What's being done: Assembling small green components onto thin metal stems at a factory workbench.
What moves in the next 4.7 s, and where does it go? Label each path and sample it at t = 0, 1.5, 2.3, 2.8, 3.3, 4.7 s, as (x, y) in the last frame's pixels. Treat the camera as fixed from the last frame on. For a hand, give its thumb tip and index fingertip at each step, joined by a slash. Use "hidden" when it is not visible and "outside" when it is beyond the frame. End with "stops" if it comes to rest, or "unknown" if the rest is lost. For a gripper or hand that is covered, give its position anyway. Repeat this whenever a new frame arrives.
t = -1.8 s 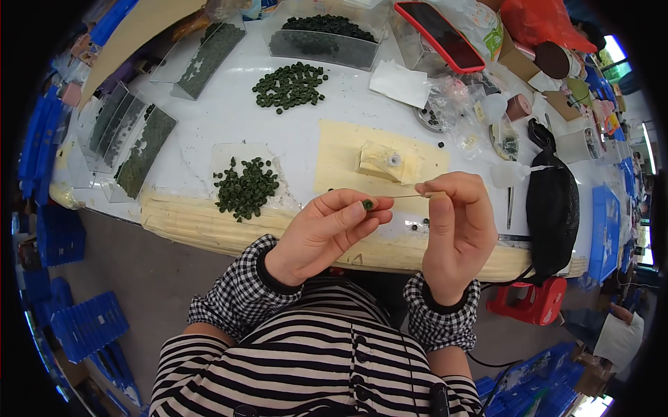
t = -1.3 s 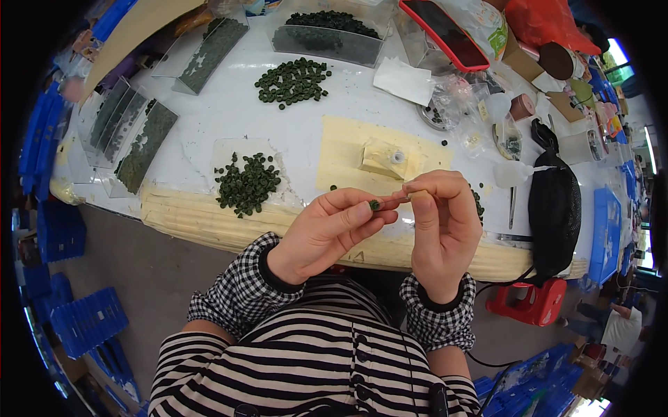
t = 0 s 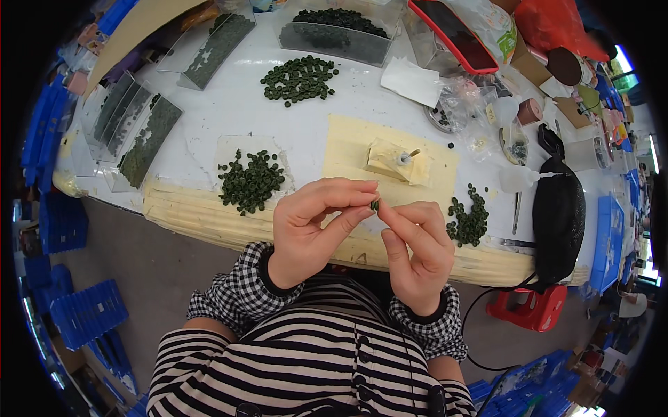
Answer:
small green bud piece: (375, 205) (378, 208) (379, 212) (375, 216) (371, 221) (352, 196)
left hand: (362, 214)/(371, 198) (364, 215)/(373, 203) (365, 220)/(375, 206) (369, 218)/(373, 201) (365, 222)/(370, 208) (321, 196)/(331, 180)
right hand: (380, 231)/(379, 204) (379, 233)/(378, 208) (379, 236)/(380, 212) (385, 232)/(388, 207) (393, 230)/(399, 206) (418, 223)/(421, 216)

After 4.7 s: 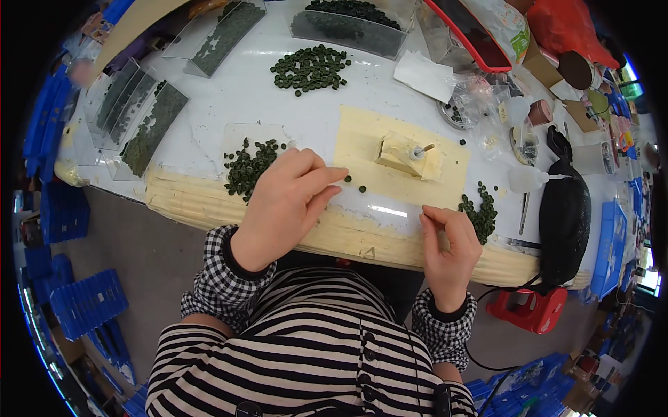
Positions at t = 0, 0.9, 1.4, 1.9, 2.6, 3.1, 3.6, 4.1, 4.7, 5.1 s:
small green bud piece: (362, 189) (381, 240) (378, 242) (378, 238) (362, 192) stops
small green bud piece: hidden hidden hidden hidden hidden (325, 190) (349, 198) (378, 209) (386, 213) (391, 218)
small green cap piece: hidden hidden hidden hidden hidden hidden hidden (411, 220) (403, 218) (396, 215)
left hand: (330, 188)/(341, 172) (373, 249)/(384, 230) (371, 251)/(383, 233) (371, 246)/(382, 226) (284, 182)/(285, 166) (312, 194)/(317, 182) (326, 196)/(332, 186) (367, 211)/(382, 198) (375, 219)/(388, 203) (378, 227)/(389, 208)

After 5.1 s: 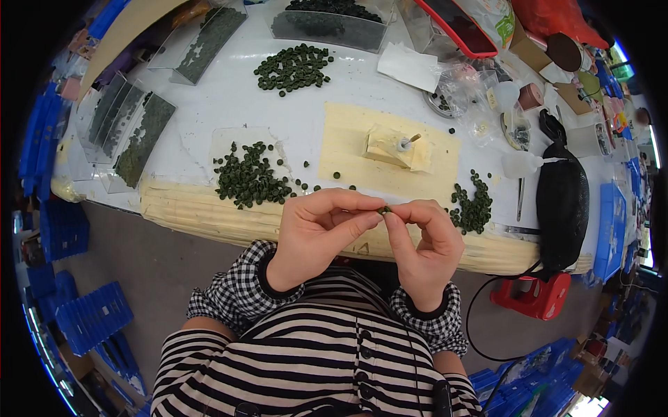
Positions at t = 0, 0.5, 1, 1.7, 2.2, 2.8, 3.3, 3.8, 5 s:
right hand: (388, 217)/(393, 208) (389, 217)/(393, 207) (390, 220)/(390, 200) (385, 230)/(384, 205) (389, 229)/(387, 205) (389, 233)/(383, 214) (388, 231)/(385, 211) (384, 237)/(381, 218) (387, 230)/(383, 212)

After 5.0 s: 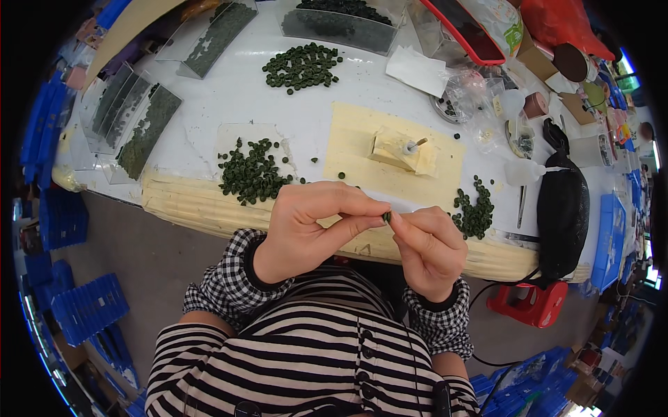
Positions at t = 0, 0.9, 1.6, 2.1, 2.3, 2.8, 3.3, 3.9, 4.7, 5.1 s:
thin applicator stick: (421, 142) (421, 142) (418, 165) (414, 188) (409, 190) (425, 169) (422, 160) (418, 151) stops
small green bud piece: (386, 217) (371, 186) (369, 188) (376, 198) (375, 198) (373, 192) (367, 183) (380, 193) stops
left hand: (372, 221)/(382, 208) (354, 189)/(373, 180) (352, 190)/(371, 182) (359, 199)/(380, 189) (358, 198)/(380, 189) (357, 196)/(373, 183) (357, 192)/(363, 174) (366, 200)/(377, 182) stops
right hand: (390, 232)/(388, 214) (441, 164)/(446, 149) (417, 144)/(424, 132) (425, 185)/(423, 176) (419, 185)/(420, 178) (436, 166)/(440, 162) (420, 152)/(426, 141) (382, 218)/(385, 189) (383, 223)/(383, 194) (384, 223)/(384, 196)

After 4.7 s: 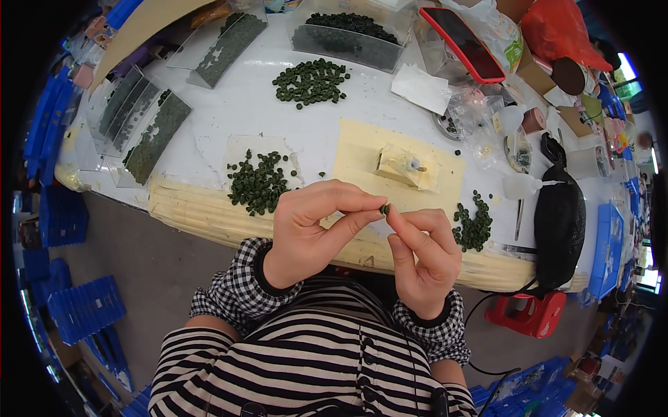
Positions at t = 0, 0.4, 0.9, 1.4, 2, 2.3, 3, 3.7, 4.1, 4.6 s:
small green bud piece: (384, 208) (385, 211) (385, 212) (385, 215) (378, 216) (357, 221) (358, 201) stops
small green bud piece: hidden hidden hidden hidden hidden hidden (327, 198) (371, 219) (399, 233) (399, 233)
left hand: (370, 216)/(381, 200) (371, 216)/(384, 200) (373, 217)/(385, 201) (375, 220)/(382, 202) (368, 220)/(374, 206) (352, 225)/(355, 213) (322, 204)/(324, 192) (369, 238)/(382, 223) (391, 240)/(402, 227) (386, 239)/(401, 224)
right hand: (387, 236)/(388, 208) (388, 235)/(389, 210) (386, 237)/(390, 210) (389, 235)/(393, 209) (412, 228)/(419, 203) (451, 221)/(455, 212) (432, 231)/(431, 215) (435, 227)/(435, 220) (427, 248)/(419, 234) (425, 248)/(418, 236)

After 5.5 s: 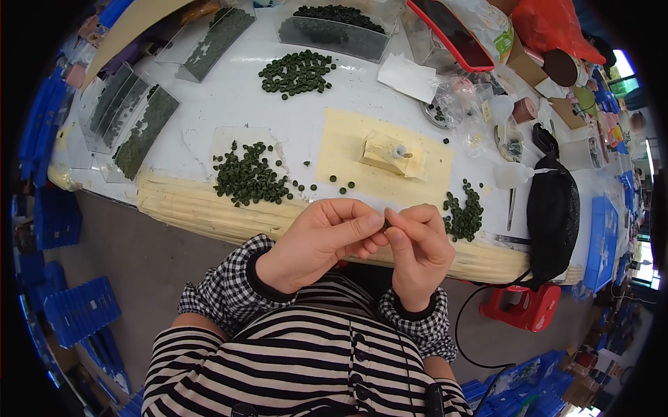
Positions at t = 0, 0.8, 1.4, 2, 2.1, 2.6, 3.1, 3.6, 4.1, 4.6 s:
small green bud piece: (385, 223) (386, 202) (388, 205) (383, 208) (383, 209) (385, 208) (382, 213) (383, 215) (378, 213) (376, 214)
left hand: (371, 215)/(382, 227) (375, 211)/(383, 192) (376, 211)/(384, 198) (369, 212)/(378, 201) (368, 211)/(379, 201) (369, 215)/(381, 201) (365, 218)/(377, 207) (369, 220)/(379, 209) (364, 218)/(372, 205) (361, 217)/(372, 203)
right hand: (382, 232)/(387, 211) (387, 228)/(394, 198) (383, 230)/(391, 203) (380, 231)/(385, 206) (380, 229)/(384, 206) (382, 230)/(390, 206) (374, 236)/(381, 210) (374, 239)/(383, 213) (371, 238)/(377, 212) (371, 238)/(375, 212)

